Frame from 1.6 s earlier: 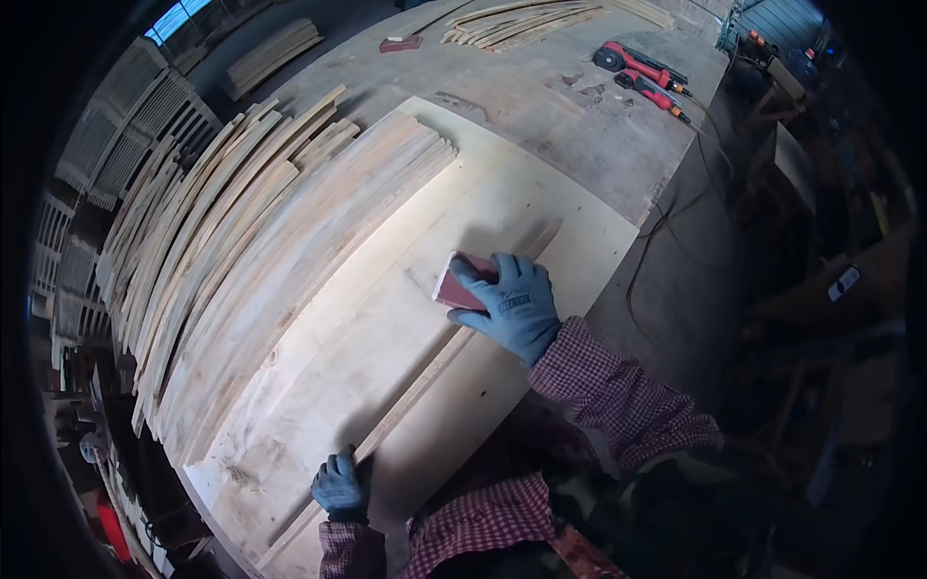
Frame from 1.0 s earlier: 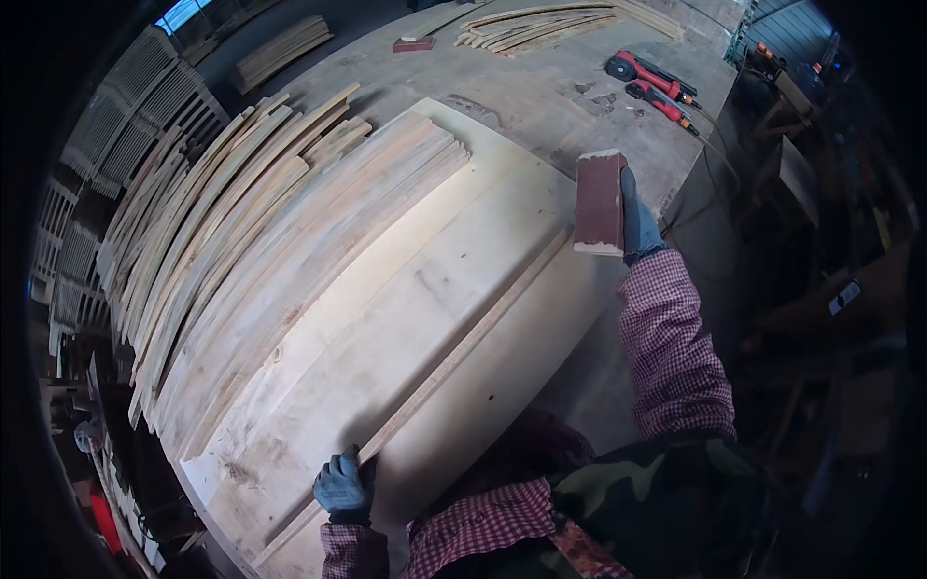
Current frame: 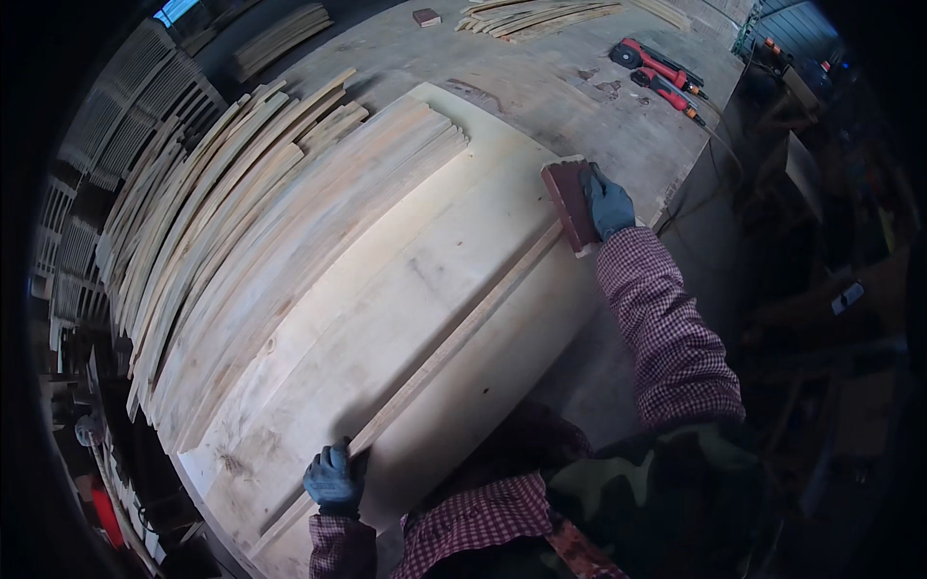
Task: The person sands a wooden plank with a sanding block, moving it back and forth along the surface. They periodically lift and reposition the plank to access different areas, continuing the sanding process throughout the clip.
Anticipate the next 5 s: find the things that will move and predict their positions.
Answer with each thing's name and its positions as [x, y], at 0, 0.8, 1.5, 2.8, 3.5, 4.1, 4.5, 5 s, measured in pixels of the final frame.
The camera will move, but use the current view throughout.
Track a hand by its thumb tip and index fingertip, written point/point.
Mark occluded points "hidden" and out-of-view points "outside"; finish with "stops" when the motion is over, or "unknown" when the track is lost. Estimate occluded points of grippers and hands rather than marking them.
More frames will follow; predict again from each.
dark red sanding block: [572, 204] [544, 226] [533, 242] [539, 189] [570, 218] [462, 305] [463, 288] [542, 179]
long pale wooden plank: [427, 371] [419, 373] [410, 360] [413, 369] [414, 367] [413, 371] [411, 372] [411, 362]
left hand: [364, 453]/[343, 438] [364, 456]/[342, 441] [353, 432]/[330, 403] [344, 424]/[313, 394] [345, 423]/[315, 391] [342, 425]/[317, 395] [347, 419]/[322, 387] [341, 425]/[320, 395]
right hand: [582, 176]/[586, 163] [552, 191]/[562, 178] [539, 217]/[549, 184] [523, 198]/[544, 157] [560, 244]/[546, 200] [474, 333]/[426, 299] [456, 319]/[422, 301] [511, 177]/[543, 128]

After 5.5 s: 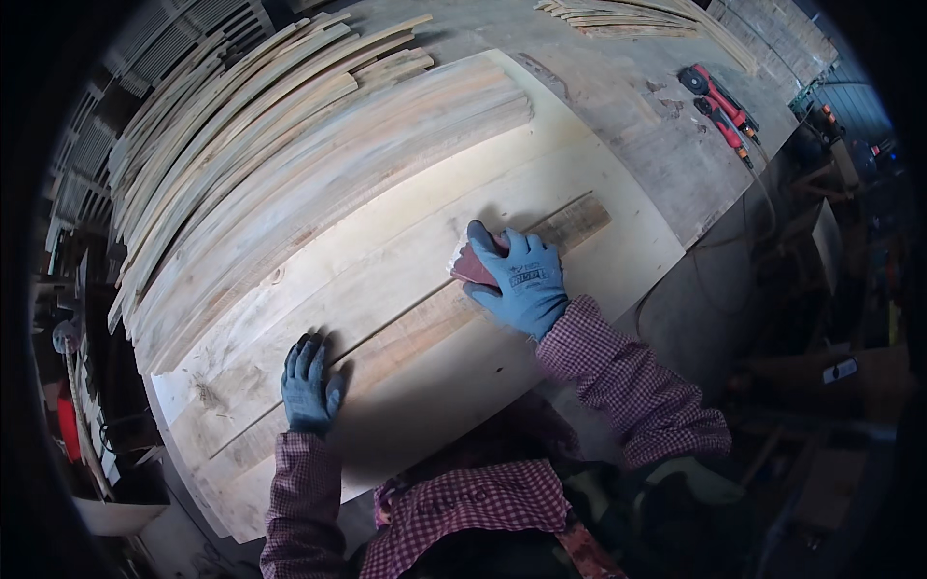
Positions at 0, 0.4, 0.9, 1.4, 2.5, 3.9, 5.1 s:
dark red sanding block: [484, 259] [519, 226] [543, 214] [588, 194] [599, 193] [578, 209] [604, 184]
long pale wooden plank: [408, 333] [410, 335] [412, 333] [411, 335] [414, 332] [436, 337] [422, 324]
left hand: [340, 376]/[324, 340] [365, 393]/[342, 355] [367, 392]/[341, 356] [369, 389]/[343, 353] [369, 389]/[344, 351] [354, 390]/[348, 372] [362, 376]/[340, 352]
right hand: [472, 290]/[474, 229] [509, 245]/[516, 193] [524, 234]/[529, 185] [547, 220]/[534, 200] [543, 204]/[532, 181] [560, 229]/[586, 190] [579, 193]/[616, 167]

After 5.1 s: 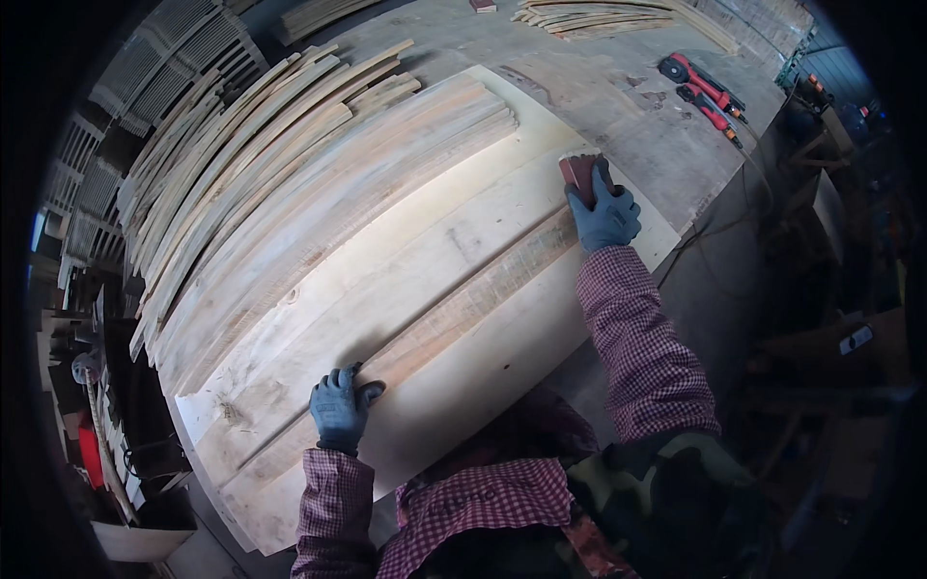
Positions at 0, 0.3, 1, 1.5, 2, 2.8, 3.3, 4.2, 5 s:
dark red sanding block: [588, 182] [432, 330] [525, 213] [545, 211] [560, 203] [561, 181] [583, 178] [646, 197] [635, 205]
long pale wooden plank: [430, 333] [420, 335] [437, 320] [441, 320] [443, 321] [444, 321] [450, 313] [367, 295] [265, 328]
left hand: [377, 386]/[355, 365] [367, 386]/[350, 360] [373, 391]/[349, 359] [380, 396]/[352, 357] [379, 399]/[351, 361] [381, 395]/[352, 357] [384, 390]/[353, 354] [306, 419]/[254, 379] [264, 489]/[211, 481]
right hand: [566, 193]/[598, 164] [432, 353]/[415, 311] [513, 237]/[524, 192] [538, 231]/[548, 193] [547, 227]/[558, 185] [543, 202]/[564, 171] [567, 197]/[585, 170] [626, 203]/[657, 189] [614, 215]/[647, 190]

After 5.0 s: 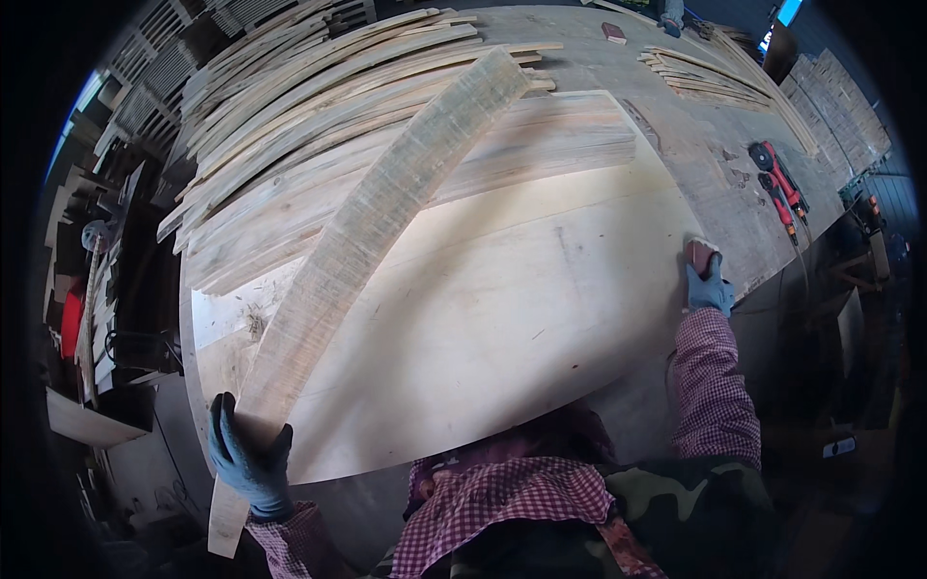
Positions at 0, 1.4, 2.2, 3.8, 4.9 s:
dark red sanding block: [702, 262] [432, 258] [406, 362] [461, 279] [651, 267]
long pale wooden plank: [348, 253] [262, 301] [259, 308] [332, 249] [405, 165]
left hand: [282, 423]/[223, 397] [257, 467]/[198, 454] [264, 471]/[208, 460] [296, 459]/[242, 442] [335, 217]/[319, 176]
right hand: [684, 264]/[714, 253] [426, 295]/[435, 236] [447, 378]/[398, 367] [468, 317]/[452, 273] [635, 290]/[658, 262]

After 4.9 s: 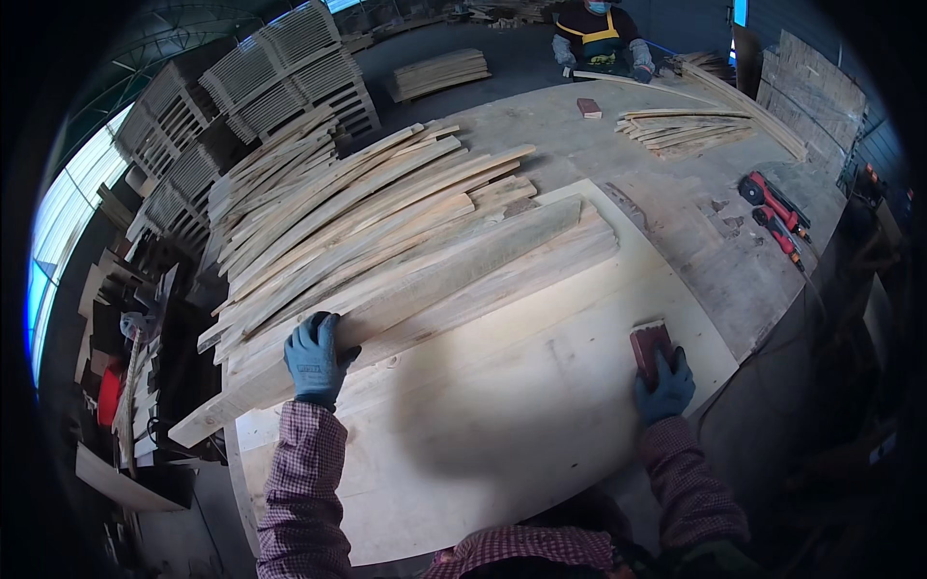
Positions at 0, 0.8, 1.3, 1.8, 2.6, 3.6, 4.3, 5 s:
dark red sanding block: [652, 352] [651, 350] [650, 351] [648, 348] [531, 403] [644, 327] [547, 400] [696, 352]
long pale wooden plank: [406, 300] [426, 283] [441, 283] [493, 339] [506, 443] [503, 438] [438, 472] [448, 405]
left hand: [351, 349]/[332, 317] [402, 333]/[392, 292] [401, 326]/[390, 289] [414, 384]/[406, 361] [461, 465]/[452, 449] [468, 458]/[455, 447] [377, 507]/[361, 496] [333, 501]/[313, 490]
right hand: [639, 376]/[658, 345] [642, 379]/[660, 348] [640, 379]/[659, 349] [637, 371]/[667, 339] [537, 428]/[537, 385] [633, 346]/[647, 312] [557, 417]/[563, 377] [671, 360]/[697, 337]

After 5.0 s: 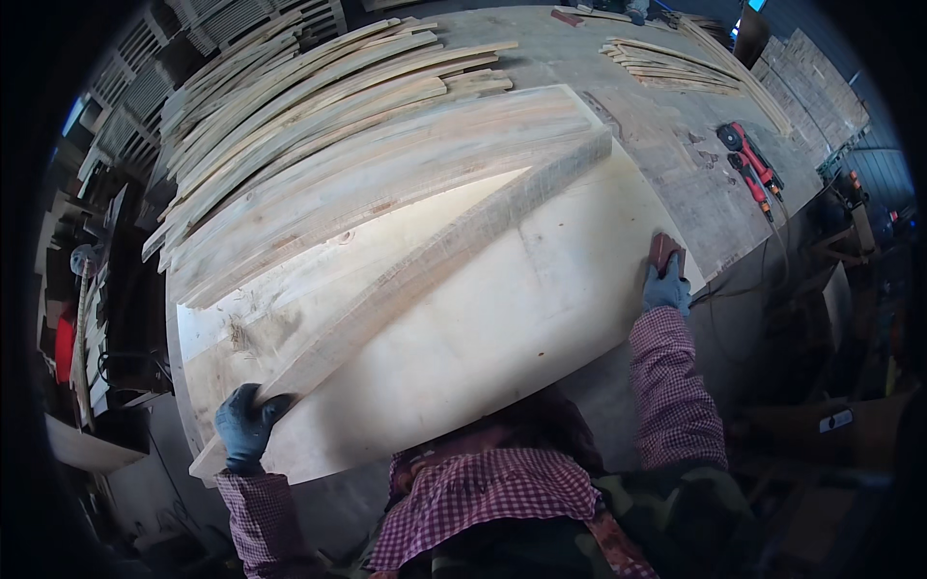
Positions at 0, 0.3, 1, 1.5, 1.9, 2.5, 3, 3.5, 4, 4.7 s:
dark red sanding block: [665, 256] [328, 346] [598, 225] [599, 224] [601, 224] [598, 228] [598, 226] [589, 229] hidden hidden
long pale wooden plank: [406, 278] [365, 162] [370, 147] [385, 153] [391, 147] [357, 158] [285, 169] stops
left hand: [277, 403]/[256, 392] [224, 326]/[199, 314] [237, 234]/[231, 195] [274, 245]/[259, 197] [311, 224]/[296, 178] [307, 223]/[292, 184] [408, 259]/[403, 231] [412, 257]/[401, 226] stops
right hand: [635, 266]/[663, 249] [348, 371]/[340, 327] [584, 254]/[604, 226] [587, 256]/[607, 228] [588, 257]/[609, 228] [595, 259]/[614, 230] [603, 254]/[619, 222] [457, 104]/[445, 63] [384, 126]/[374, 77] [388, 131]/[378, 88]

